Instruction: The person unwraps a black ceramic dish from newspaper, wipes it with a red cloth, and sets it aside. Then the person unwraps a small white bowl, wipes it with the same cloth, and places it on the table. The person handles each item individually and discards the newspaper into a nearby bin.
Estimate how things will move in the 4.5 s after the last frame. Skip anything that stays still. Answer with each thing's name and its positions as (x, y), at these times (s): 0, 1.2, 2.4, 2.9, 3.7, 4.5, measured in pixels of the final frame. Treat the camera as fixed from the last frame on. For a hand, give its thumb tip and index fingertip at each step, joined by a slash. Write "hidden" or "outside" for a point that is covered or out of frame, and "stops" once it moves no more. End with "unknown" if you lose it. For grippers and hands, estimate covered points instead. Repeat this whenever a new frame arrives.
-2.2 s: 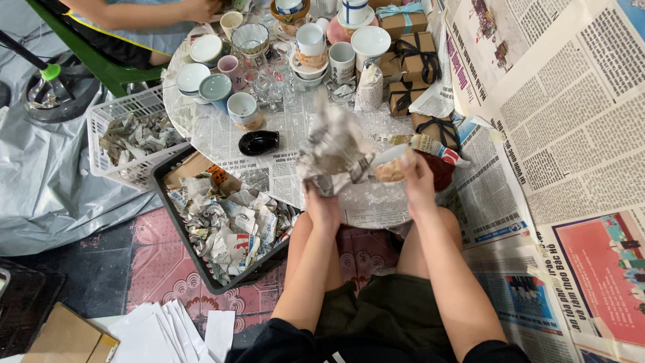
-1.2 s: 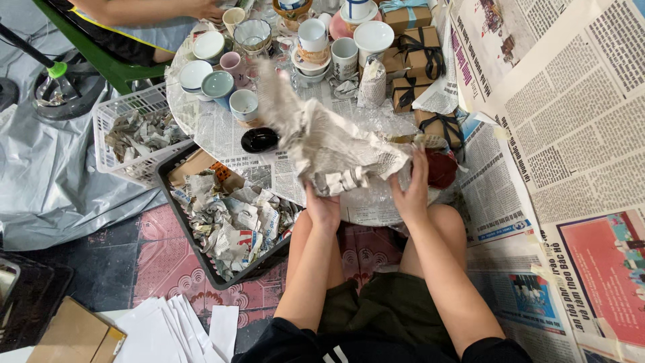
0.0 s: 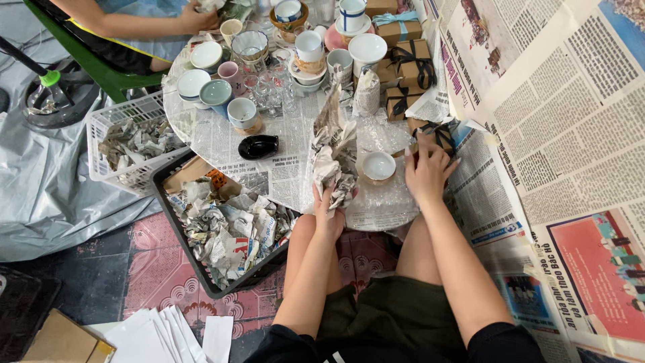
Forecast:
crumpled newspaper sheet: (334, 156) (350, 157) (362, 177) (363, 177) (356, 173) (355, 173)
left hand: (333, 186)/(323, 171) (326, 185)/(341, 176) (336, 189)/(344, 177) (346, 191)/(344, 179) (348, 194)/(341, 176) (335, 183)/(350, 175)
right hand: (408, 151)/(422, 131) (349, 196)/(351, 177) (363, 213)/(361, 193) (366, 199)/(369, 189) (357, 205)/(365, 189) (357, 200)/(361, 187)

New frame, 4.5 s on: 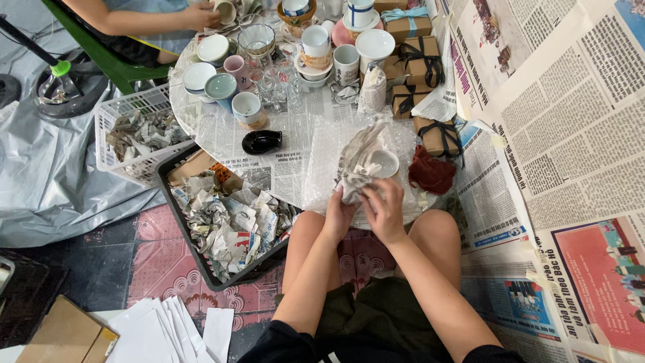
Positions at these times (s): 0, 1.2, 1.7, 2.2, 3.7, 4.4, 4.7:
crumpled newspaper sheet: (359, 171) (356, 188) (354, 190) (355, 199) (350, 206) (374, 215) (384, 208)
left hand: (338, 181)/(354, 174) (340, 187)/(354, 183) (342, 183)/(346, 179) (349, 189)/(350, 181) (366, 201)/(358, 197) (381, 221)/(379, 203) (387, 227)/(381, 189)
right hand: (359, 199)/(364, 186) (358, 207)/(363, 193) (352, 212)/(356, 185) (362, 207)/(371, 191) (370, 208)/(352, 205) (370, 208)/(366, 195) (386, 196)/(378, 185)

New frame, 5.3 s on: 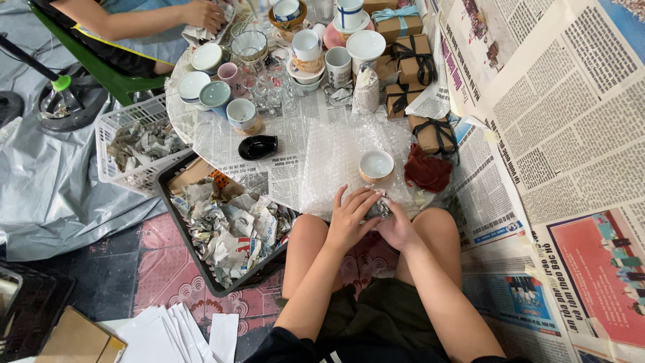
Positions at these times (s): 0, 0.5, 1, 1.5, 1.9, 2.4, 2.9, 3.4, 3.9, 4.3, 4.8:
crumpled newspaper sheet: (380, 207) (381, 204) (382, 206) (386, 205) (380, 220) (321, 209) (242, 241) hidden hidden hidden hidden
small white bowl with tan outside: (376, 166) (376, 166) (376, 166) (376, 166) (376, 166) (376, 166) (376, 166) (376, 166) (378, 164) (375, 168) (363, 173)
left hand: (380, 219)/(377, 192) (381, 222)/(379, 191) (381, 220)/(379, 190) (381, 221)/(381, 192) (385, 239)/(381, 195) (333, 217)/(322, 195) (254, 244)/(237, 227) (273, 235)/(269, 219) (265, 230)/(255, 225) (298, 188)/(301, 177) (345, 166)/(363, 164)
right hand: (389, 195)/(371, 189) (387, 198)/(373, 191) (389, 195)/(373, 190) (385, 198)/(375, 190) (377, 204)/(369, 200) (346, 198)/(330, 195) (357, 192)/(348, 194) (386, 185)/(377, 183) (385, 185)/(389, 170) (379, 190)/(381, 181) (408, 183)/(418, 176)

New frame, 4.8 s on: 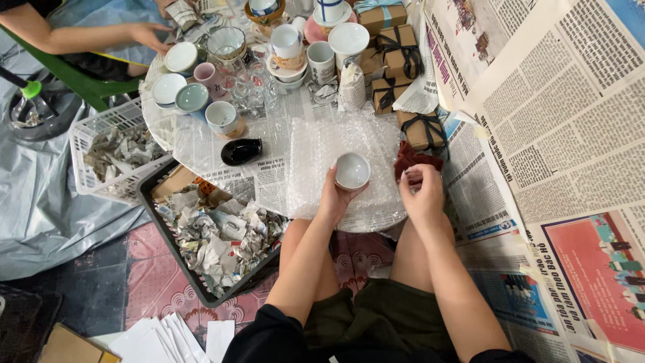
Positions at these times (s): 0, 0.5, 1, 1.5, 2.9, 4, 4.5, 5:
dark red cloth: (416, 161) (416, 161) (409, 152) (410, 158) (422, 135) (404, 172) (401, 174) (391, 168)
left hand: (333, 165)/(351, 161) (332, 166)/(343, 161) (329, 166)/(343, 161) (331, 166)/(344, 161) (332, 165)/(350, 156) (364, 188)/(354, 163) (354, 181)/(353, 161) (329, 170)/(349, 158)
right hand: (398, 179)/(408, 172) (429, 159)/(432, 159) (433, 139)/(442, 117) (415, 140)/(433, 133) (461, 97)/(455, 98) (365, 199)/(361, 169) (352, 201)/(352, 173) (366, 179)/(369, 174)

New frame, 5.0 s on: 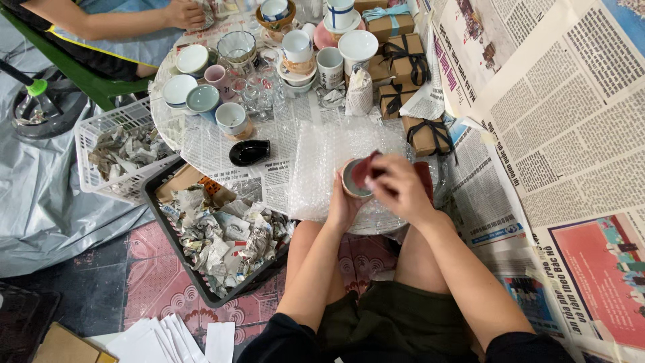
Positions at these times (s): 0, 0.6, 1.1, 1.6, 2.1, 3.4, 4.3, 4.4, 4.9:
small white bowl with tan outside: (358, 178) (362, 177) (354, 176) (350, 176) (352, 180) (368, 181) (380, 182) (380, 181) (385, 181)
left hand: (335, 174)/(354, 163) (354, 178)/(353, 167) (351, 177)/(347, 165) (342, 177)/(349, 172) (352, 185)/(353, 174) (361, 187)/(347, 182) (369, 185)/(372, 212) (367, 182)/(374, 208) (376, 180)/(375, 206)
right hand: (372, 183)/(375, 179) (377, 175)/(371, 157) (373, 177)/(369, 158) (369, 166)/(357, 144) (376, 181)/(360, 162) (382, 185)/(384, 165) (408, 172)/(382, 169) (409, 168)/(383, 168) (403, 170)/(390, 173)

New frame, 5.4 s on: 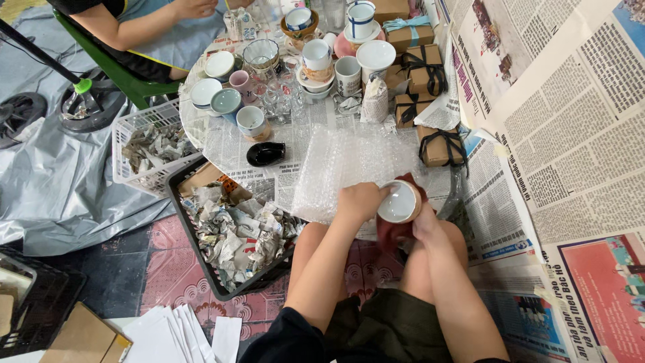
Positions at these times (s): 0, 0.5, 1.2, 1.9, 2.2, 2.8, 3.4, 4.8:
small white bowl with tan outside: (399, 202) (399, 172) (366, 181) (358, 185) (359, 191) (356, 180) (367, 179) (370, 185)
dark red cloth: (397, 224) (422, 174) (408, 181) (376, 178) (388, 188) (373, 186) (382, 201) (391, 182)
left hand: (392, 189)/(373, 204) (384, 175)/(382, 193) (355, 183)/(360, 175) (362, 183)/(353, 171) (360, 190)/(351, 178) (341, 181)/(342, 168) (366, 182)/(357, 165) (340, 175)/(373, 169)
right hand: (413, 185)/(397, 182) (422, 176)/(422, 156) (417, 159)/(423, 152) (369, 196)/(366, 186) (366, 205)/(362, 192) (368, 216)/(364, 200) (391, 176)/(379, 167) (404, 172)/(386, 165)

